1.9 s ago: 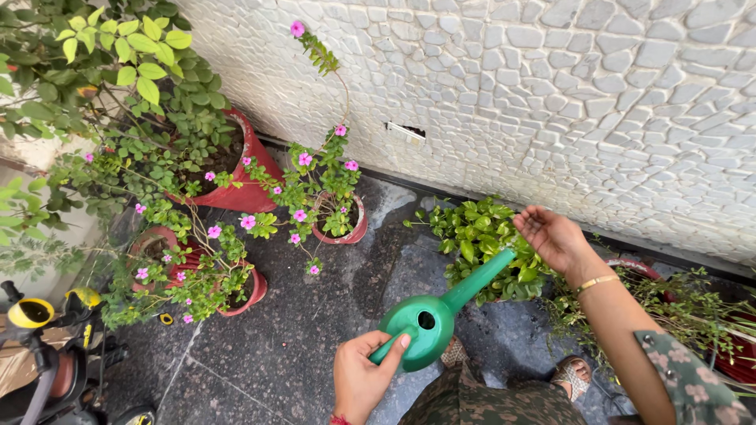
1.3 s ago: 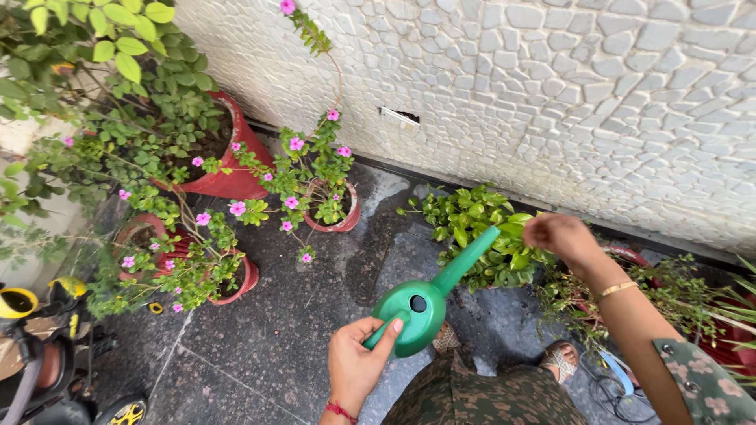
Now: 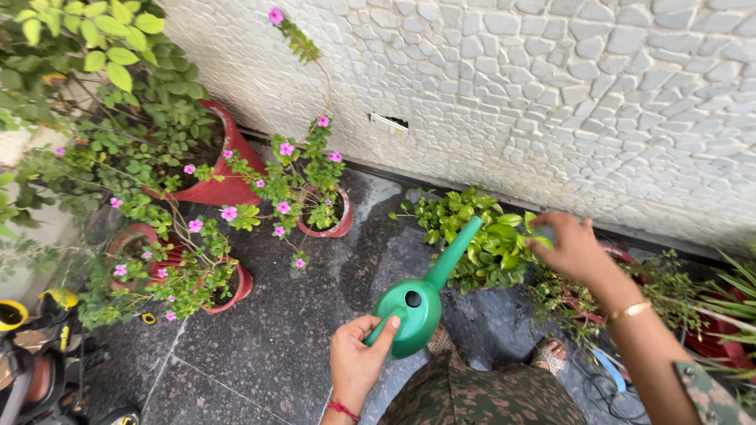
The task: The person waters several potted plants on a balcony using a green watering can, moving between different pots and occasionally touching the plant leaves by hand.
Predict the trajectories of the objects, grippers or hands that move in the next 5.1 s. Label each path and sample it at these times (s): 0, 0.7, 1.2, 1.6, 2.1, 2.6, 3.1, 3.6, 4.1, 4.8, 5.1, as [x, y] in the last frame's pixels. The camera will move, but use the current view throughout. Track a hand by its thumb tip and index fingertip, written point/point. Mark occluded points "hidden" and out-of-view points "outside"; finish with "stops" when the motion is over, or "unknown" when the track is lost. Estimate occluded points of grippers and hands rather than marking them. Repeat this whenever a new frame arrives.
green watering can: [410, 312] [399, 320] [345, 318] [284, 289] [252, 257] [248, 249] [249, 245] [256, 247] [257, 249] [261, 256] [257, 258]
left hand: [395, 320]/[391, 333] [381, 334]/[387, 345] [322, 338]/[334, 341] [269, 302]/[275, 309] [238, 270]/[242, 281] [236, 261]/[242, 272] [238, 264]/[248, 274] [245, 264]/[257, 273] [244, 265]/[259, 271] [248, 273]/[264, 277] [244, 273]/[260, 279]
right hand: [527, 240]/[532, 221] [532, 191]/[514, 194] [399, 168]/[381, 180] [322, 157]/[318, 168] [294, 146]/[292, 154] [302, 145]/[300, 149] [294, 94]/[292, 92] [292, 109]/[290, 112] [325, 89]/[324, 102] [273, 94]/[273, 89] [294, 155]/[289, 145]

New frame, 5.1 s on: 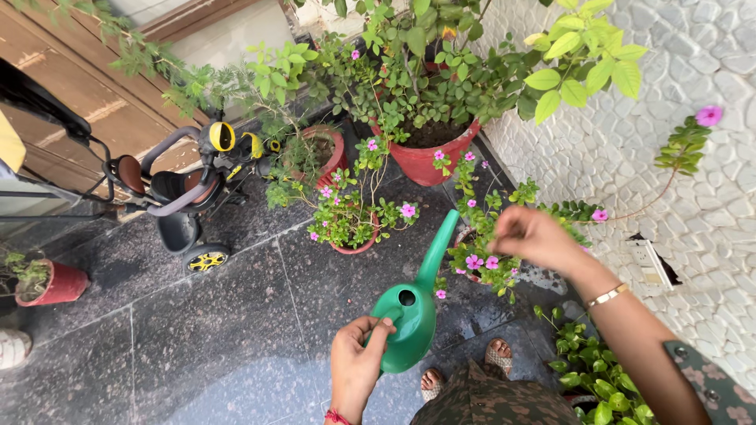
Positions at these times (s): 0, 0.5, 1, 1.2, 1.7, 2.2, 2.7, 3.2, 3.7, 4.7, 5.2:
green watering can: [405, 316] [416, 320] [433, 324] [431, 325] [421, 320] [425, 329] [432, 324] stops
left hand: [387, 322]/[392, 335] [401, 325]/[399, 331] [422, 324]/[415, 326] [419, 325]/[413, 328] [404, 330]/[402, 333] [410, 334]/[408, 337] [417, 331]/[414, 335] [416, 333]/[414, 338] [415, 336]/[413, 340] [425, 331]/[421, 337] [424, 331]/[415, 341]
right hand: [499, 247]/[501, 235] [520, 219]/[506, 231] [517, 231]/[515, 240] [516, 231]/[516, 237] [526, 203]/[526, 208] [565, 193]/[564, 198] [592, 208]/[580, 215] [559, 252]/[552, 260] [556, 210]/[568, 209] [517, 219]/[513, 234] [521, 219]/[520, 222]

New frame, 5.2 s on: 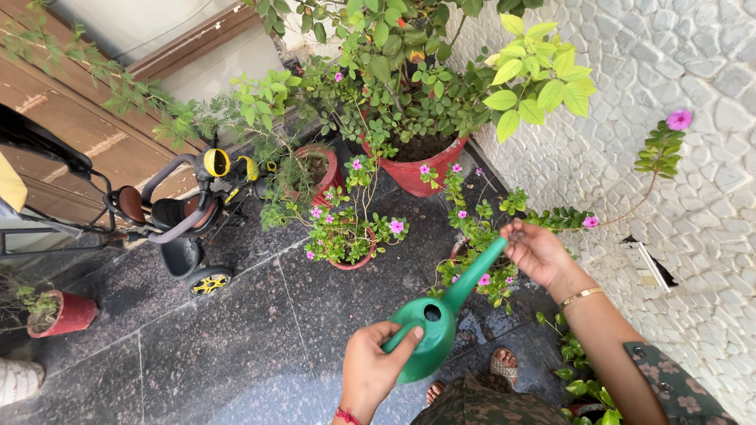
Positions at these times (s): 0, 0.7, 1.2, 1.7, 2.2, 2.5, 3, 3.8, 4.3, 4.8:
green watering can: [426, 329] [418, 340] [421, 335] [423, 337] [422, 338] [428, 341] [432, 345] [428, 346] [427, 339] [426, 336]
left hand: [417, 332]/[409, 343] [411, 343]/[405, 356] [412, 338]/[407, 352] [416, 339]/[410, 355] [416, 341]/[409, 355] [426, 341]/[414, 353] [431, 343]/[420, 359] [420, 341]/[413, 359] [415, 335]/[412, 353] [416, 330]/[413, 349]
right hand: [516, 221]/[515, 225] [535, 186]/[532, 189] [576, 197]/[563, 204] [538, 219]/[533, 216] [534, 225]/[533, 215] [520, 225]/[508, 235] [510, 238]/[506, 248] [542, 189]/[524, 193] [524, 214]/[516, 212] [531, 254]/[534, 221]

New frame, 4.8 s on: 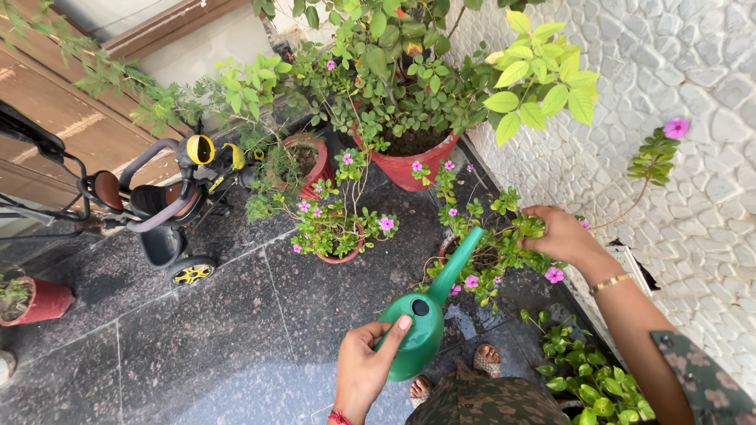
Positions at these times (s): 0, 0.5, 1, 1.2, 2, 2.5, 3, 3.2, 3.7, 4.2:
green watering can: [416, 326] [404, 321] [366, 312] [331, 304] [285, 268] [278, 252] [272, 245] [270, 244] [277, 239] [290, 229]
left hand: [405, 320]/[403, 339] [389, 313]/[393, 331] [352, 309]/[353, 321] [323, 305]/[320, 318] [273, 273]/[275, 295] [259, 268]/[275, 289] [250, 260]/[267, 280] [248, 258]/[266, 278] [258, 247]/[272, 270] [291, 240]/[301, 260]
right hand: [519, 242]/[522, 209] [505, 231]/[498, 220] [420, 199]/[418, 217] [404, 198]/[401, 210] [333, 175]/[332, 181] [317, 174]/[315, 180] [323, 165]/[322, 180] [329, 168]/[330, 178] [286, 169]/[286, 177] [285, 167]/[288, 173]

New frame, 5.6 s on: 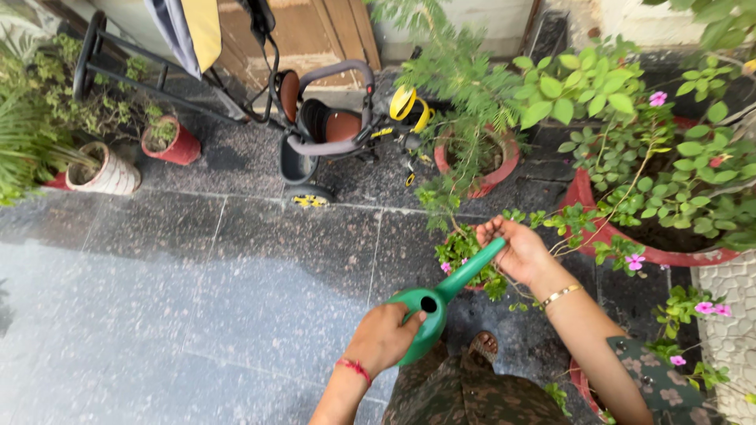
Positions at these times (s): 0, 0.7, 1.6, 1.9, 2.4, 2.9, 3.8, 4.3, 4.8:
green watering can: [422, 318] [422, 315] [420, 288] [414, 268] [407, 267] [407, 264] [406, 261] [401, 263] [408, 253]
left hand: [423, 316]/[404, 329] [420, 312]/[401, 328] [414, 286]/[404, 308] [413, 271]/[396, 290] [406, 267]/[384, 281] [404, 266]/[385, 275] [404, 261]/[389, 260] [399, 263]/[389, 259] [400, 251]/[385, 257]
right hand: [499, 219]/[497, 224] [507, 221]/[503, 227] [541, 230]/[539, 230] [536, 236]/[533, 238] [534, 242]/[517, 242] [531, 233]/[512, 228] [540, 218]/[530, 228] [526, 231]/[519, 237] [540, 226]/[541, 228]

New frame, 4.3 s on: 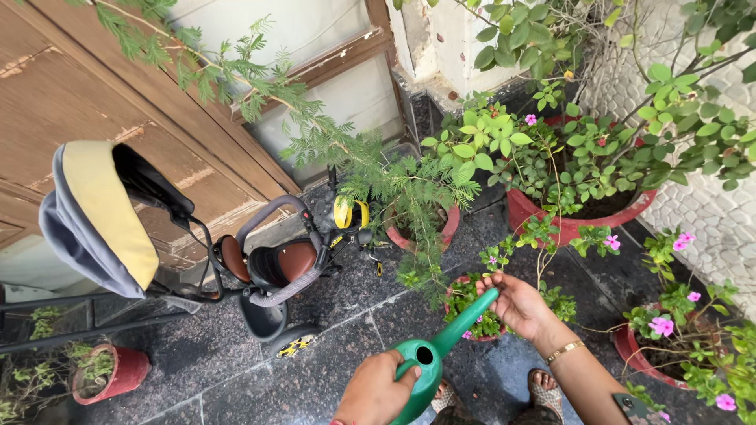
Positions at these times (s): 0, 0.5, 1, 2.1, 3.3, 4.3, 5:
green watering can: [418, 369] [419, 356] [423, 371] [419, 377] [423, 371] [412, 354] [416, 356]
left hand: [417, 371]/[405, 372] [412, 359]/[401, 371] [415, 373]/[408, 390] [413, 377]/[406, 396] [421, 372]/[406, 384] [405, 356]/[393, 375] [412, 357]/[399, 372]
right hand: [499, 271]/[497, 280] [507, 261]/[509, 264] [517, 270]/[513, 273] [526, 271]/[508, 275] [510, 271]/[492, 281] [519, 252]/[512, 257] [514, 282]/[502, 283]

